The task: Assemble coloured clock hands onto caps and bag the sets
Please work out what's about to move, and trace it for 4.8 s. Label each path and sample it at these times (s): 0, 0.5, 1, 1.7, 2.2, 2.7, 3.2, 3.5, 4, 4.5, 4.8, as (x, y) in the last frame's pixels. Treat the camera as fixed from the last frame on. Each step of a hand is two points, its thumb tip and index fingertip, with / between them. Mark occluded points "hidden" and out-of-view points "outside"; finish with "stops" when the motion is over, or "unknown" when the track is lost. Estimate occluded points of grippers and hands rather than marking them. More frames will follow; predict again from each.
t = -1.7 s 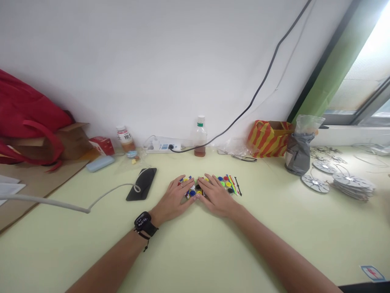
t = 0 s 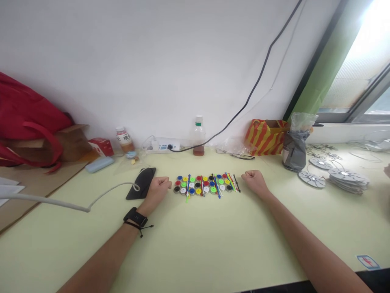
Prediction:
black clock hand: (236, 183) (236, 183) (236, 183) (238, 182) (239, 176) (234, 181) (213, 203) (212, 201) (211, 196) (205, 196) (203, 199)
black round cap: (229, 188) (229, 188) (229, 188) (229, 188) (229, 188) (232, 187) (208, 206) (208, 203) (207, 199) stops
left hand: (170, 185)/(161, 187) (167, 172)/(171, 173) (174, 175)/(167, 191) (205, 221)/(192, 225) (208, 231)/(196, 229) (198, 199)/(193, 208) (211, 206)/(212, 202) (215, 209)/(213, 201) (212, 203)/(212, 195) stops
right hand: (244, 177)/(253, 179) (247, 165)/(243, 169) (240, 181)/(237, 183) (237, 180)/(238, 183) (238, 175)/(234, 174) (233, 181)/(233, 184) (212, 206)/(207, 206) (218, 184)/(213, 193) (215, 191)/(213, 194) (216, 196)/(215, 196) (214, 199)/(213, 200)

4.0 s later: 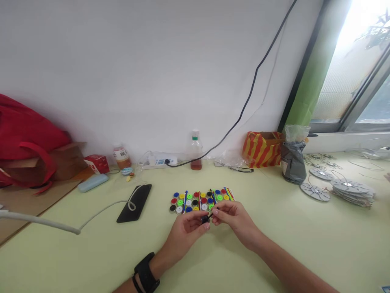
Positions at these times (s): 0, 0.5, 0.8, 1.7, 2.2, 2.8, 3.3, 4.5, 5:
black clock hand: (208, 216) (203, 216) (200, 221) (201, 229) (204, 226) (206, 222) (204, 233) (232, 191) (252, 196)
black round cap: (205, 220) (204, 218) (204, 217) (204, 220) (204, 218) (205, 217) (206, 220) (237, 184) (258, 195)
left hand: (210, 225)/(210, 215) (210, 226)/(208, 214) (209, 223)/(207, 214) (208, 228)/(206, 223) (204, 220)/(203, 212) (204, 220)/(204, 213) (204, 220)/(205, 213) (210, 227)/(210, 224) (211, 230)/(211, 230)
right hand: (213, 211)/(211, 214) (214, 217)/(213, 217) (212, 220)/(211, 221) (213, 223)/(214, 224) (217, 216)/(210, 198) (212, 221)/(215, 217) (214, 220)/(212, 209) (241, 187)/(241, 186) (259, 195)/(258, 197)

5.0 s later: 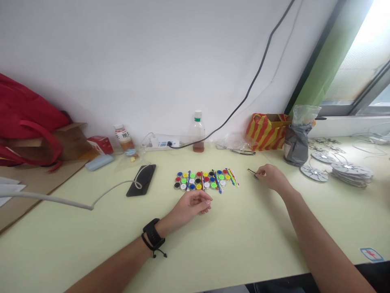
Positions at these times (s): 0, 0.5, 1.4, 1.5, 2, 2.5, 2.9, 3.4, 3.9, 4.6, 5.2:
white clock hand: (236, 177) (236, 176) (234, 174) (231, 172) (230, 181) (231, 176) (212, 192) (211, 188) (206, 191) (204, 198) (206, 200)
white round cap: (222, 183) (222, 183) (222, 183) (222, 183) (222, 183) (229, 181) (209, 197) (207, 192) (207, 193) (207, 195) (207, 200)
left hand: (213, 202)/(212, 203) (212, 204)/(212, 205) (213, 206)/(213, 207) (213, 206)/(213, 207) (214, 207)/(213, 208) (214, 205)/(213, 202) (211, 198)/(213, 191) (211, 198)/(210, 190) (211, 200)/(210, 190) (210, 198)/(210, 195) (211, 203)/(209, 201)
right hand: (259, 175)/(258, 176) (239, 178)/(236, 181) (236, 172)/(236, 177) (232, 177)/(230, 177) (228, 185)/(221, 183) (230, 181)/(232, 184) (212, 197)/(212, 198) (218, 188)/(213, 191) (217, 193)/(209, 182) (215, 196)/(207, 185) (215, 200)/(208, 195)

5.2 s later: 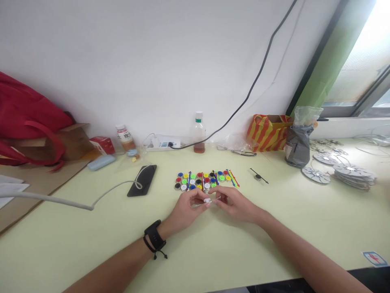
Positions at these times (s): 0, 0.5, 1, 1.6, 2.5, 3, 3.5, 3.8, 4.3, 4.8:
white clock hand: (206, 202) (207, 202) (209, 197) (210, 198) (253, 158) (246, 171) hidden hidden hidden (250, 175)
white round cap: (207, 201) (208, 200) (208, 194) (209, 195) (254, 161) (249, 173) hidden hidden hidden hidden
left hand: (211, 205)/(209, 202) (209, 201)/(207, 201) (208, 198)/(206, 192) (209, 198)/(205, 194) (213, 204)/(212, 201) (213, 205)/(212, 203) stops
right hand: (215, 202)/(208, 197) (216, 197)/(210, 193) (218, 195)/(214, 186) (212, 201)/(211, 196) (253, 165)/(251, 166) (251, 175)/(249, 177) (238, 179)/(234, 180) (238, 179)/(235, 181) (238, 174)/(239, 175) (232, 179)/(228, 179)

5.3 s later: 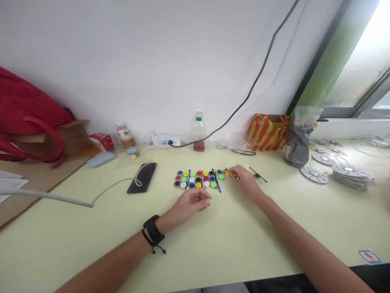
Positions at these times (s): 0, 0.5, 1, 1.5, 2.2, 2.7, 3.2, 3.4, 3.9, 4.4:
yellow clock hand: (232, 173) (206, 196) (207, 187) (208, 194) (204, 195) (204, 197) (208, 198) (209, 201) (207, 192) (211, 197)
yellow round cap: (233, 177) (206, 198) (205, 193) (206, 194) (205, 192) (207, 195) (208, 196) (209, 196) (206, 190) (209, 193)
left hand: (212, 202)/(211, 200) (209, 193)/(211, 190) (206, 190)/(205, 184) (205, 190)/(209, 190) (209, 198)/(208, 191) (209, 200)/(208, 195) (208, 197)/(209, 196) (208, 196)/(209, 193) (205, 191)/(205, 187) (209, 198)/(207, 192)
right hand: (231, 174)/(228, 176) (210, 197)/(205, 198) (216, 190)/(215, 191) (212, 194)/(212, 195) (211, 194)/(211, 197) (212, 196)/(212, 196) (212, 193)/(212, 193) (214, 190)/(212, 184) (215, 194)/(220, 205) (211, 195)/(213, 198)

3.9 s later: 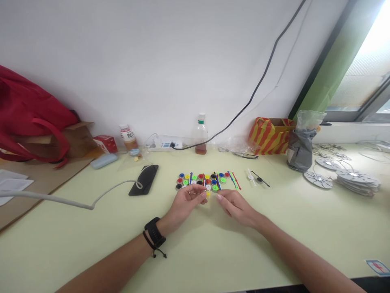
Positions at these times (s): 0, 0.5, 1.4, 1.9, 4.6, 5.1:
yellow clock hand: (208, 195) (213, 201) (251, 176) (251, 182) (260, 183) (260, 183)
yellow round cap: (208, 194) (211, 196) (251, 177) (253, 182) hidden hidden
left hand: (207, 194)/(207, 191) (210, 202)/(208, 196) (210, 199)/(211, 199) (212, 202)/(212, 202) unknown
right hand: (217, 197)/(222, 209) (213, 199)/(215, 202) (248, 174)/(249, 179) (252, 183)/(249, 183) (230, 176)/(232, 178) (237, 178)/(234, 177)

